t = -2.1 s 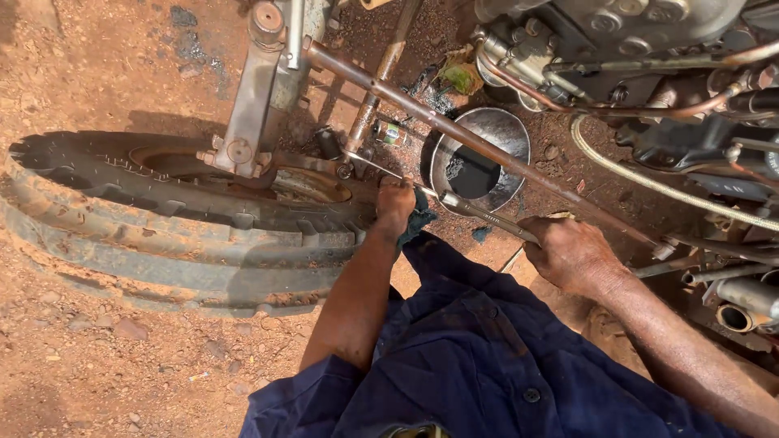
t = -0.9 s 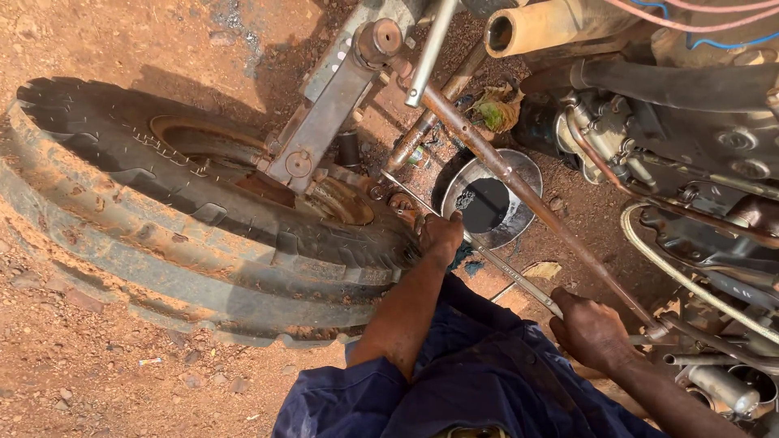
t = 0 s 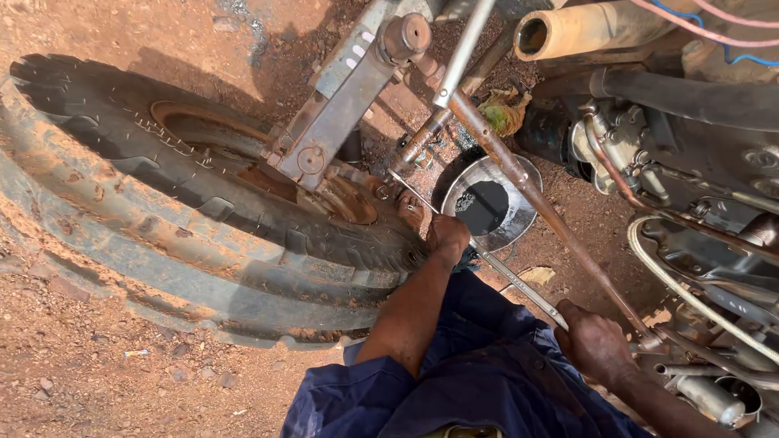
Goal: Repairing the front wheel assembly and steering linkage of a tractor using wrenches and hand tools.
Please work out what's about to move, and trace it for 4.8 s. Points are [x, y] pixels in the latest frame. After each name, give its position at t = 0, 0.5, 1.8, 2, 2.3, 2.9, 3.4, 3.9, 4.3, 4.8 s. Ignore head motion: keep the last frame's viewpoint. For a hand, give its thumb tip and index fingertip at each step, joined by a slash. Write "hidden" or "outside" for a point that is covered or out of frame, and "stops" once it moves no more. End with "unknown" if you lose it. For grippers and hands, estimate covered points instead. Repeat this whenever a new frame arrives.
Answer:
silver open-ended wrench: [431, 209] [422, 202] [437, 209] [424, 200] [424, 201] [457, 227] [441, 313] [377, 308] [467, 268] [452, 232]
long silver offset ring wrench: [523, 287] [524, 291] [523, 266] [506, 263] [495, 249] [536, 297] [489, 278] [370, 326] [216, 332] [135, 233]
dark teal rag: [466, 258] hidden hidden [456, 250] [455, 249] [474, 283] [470, 393] [423, 402] [286, 423] [116, 335]
left hand: [452, 237]/[448, 238] [457, 244]/[454, 240] [470, 232]/[462, 241] [467, 224]/[459, 231] [459, 224]/[451, 230] [469, 241]/[463, 247] [475, 348]/[485, 341] [434, 352]/[421, 334] [272, 355]/[277, 329] [172, 220]/[155, 211]
right hand: [557, 333]/[562, 314] [572, 330]/[575, 318] [552, 282]/[558, 287] [536, 283]/[538, 276] [525, 267]/[525, 262] [547, 330]/[553, 325] [535, 337]/[533, 319] [448, 328]/[410, 290] [463, 276]/[453, 266] [458, 253]/[451, 226]

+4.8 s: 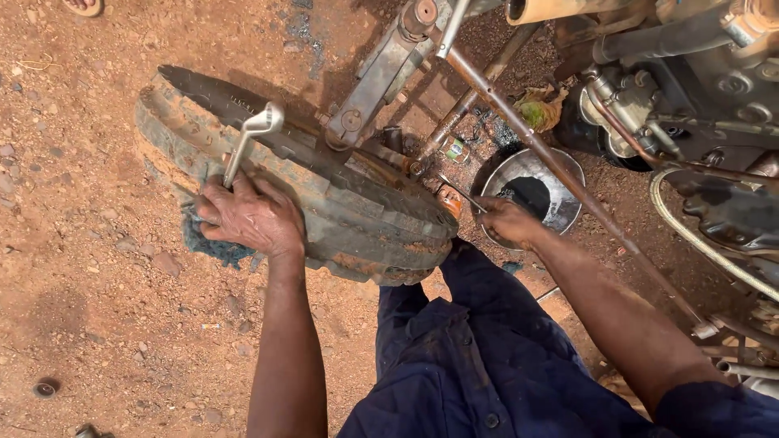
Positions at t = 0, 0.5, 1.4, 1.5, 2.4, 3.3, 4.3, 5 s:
silver open-ended wrench: [477, 206] [462, 181] [464, 197] [460, 192] [481, 197] [458, 172] [465, 172] [477, 206]
left hand: [253, 166]/[242, 160] [250, 157]/[230, 161] [257, 163]/[227, 162] [256, 164]/[228, 162] [251, 166]/[232, 158] [250, 170]/[231, 165] stops
right hand: [482, 224]/[477, 202] [467, 194]/[461, 178] [475, 210]/[476, 196] [475, 210]/[476, 201] [498, 219]/[496, 208] [478, 191]/[473, 184] [489, 190]/[483, 185] [509, 229]/[505, 218]

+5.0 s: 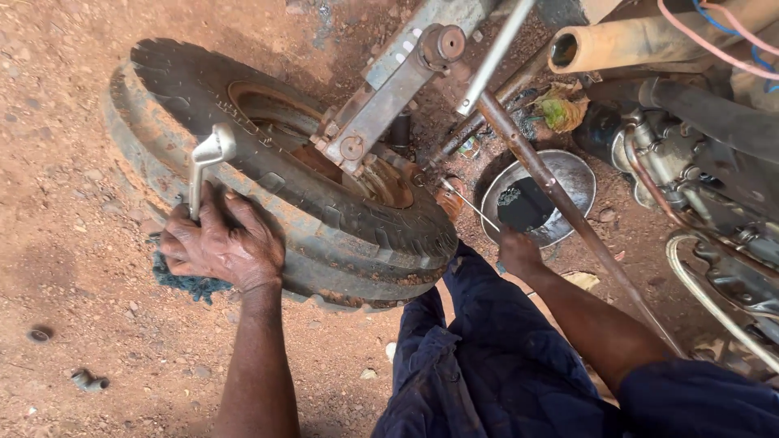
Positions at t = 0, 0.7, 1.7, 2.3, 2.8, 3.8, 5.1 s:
silver open-ended wrench: [477, 212] [511, 232] [431, 329] [631, 142] outside hidden hidden
long silver offset ring wrench: [195, 204] [187, 182] [433, 326] [593, 167] outside outside hidden
dark teal rag: [187, 280] [183, 269] [382, 412] [191, 273] [197, 269] stops
left hand: [229, 194]/[208, 184] [221, 184]/[200, 176] [391, 369]/[406, 337] [245, 189]/[198, 179] [251, 181]/[214, 166] [255, 179]/[219, 165] [253, 188]/[223, 178]
right hand: [508, 241]/[505, 228] [539, 299]/[522, 265] [423, 373]/[406, 335] [562, 190]/[564, 157] outside outside [463, 197]/[453, 195]

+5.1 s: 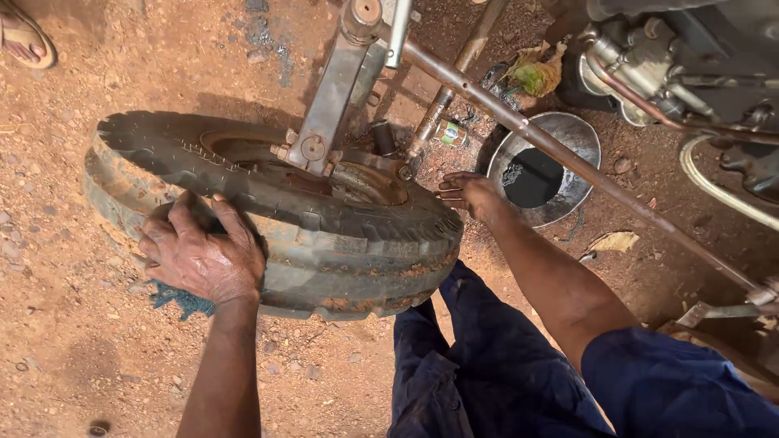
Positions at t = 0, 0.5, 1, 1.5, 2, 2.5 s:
dark teal rag: [181, 299] [180, 282] [184, 273] [186, 280] [185, 291] hidden
right hand: [455, 179]/[445, 180] [412, 158]/[402, 161] [404, 153]/[395, 168] [405, 153]/[396, 162] [414, 159]/[402, 165] [431, 211]/[428, 203]

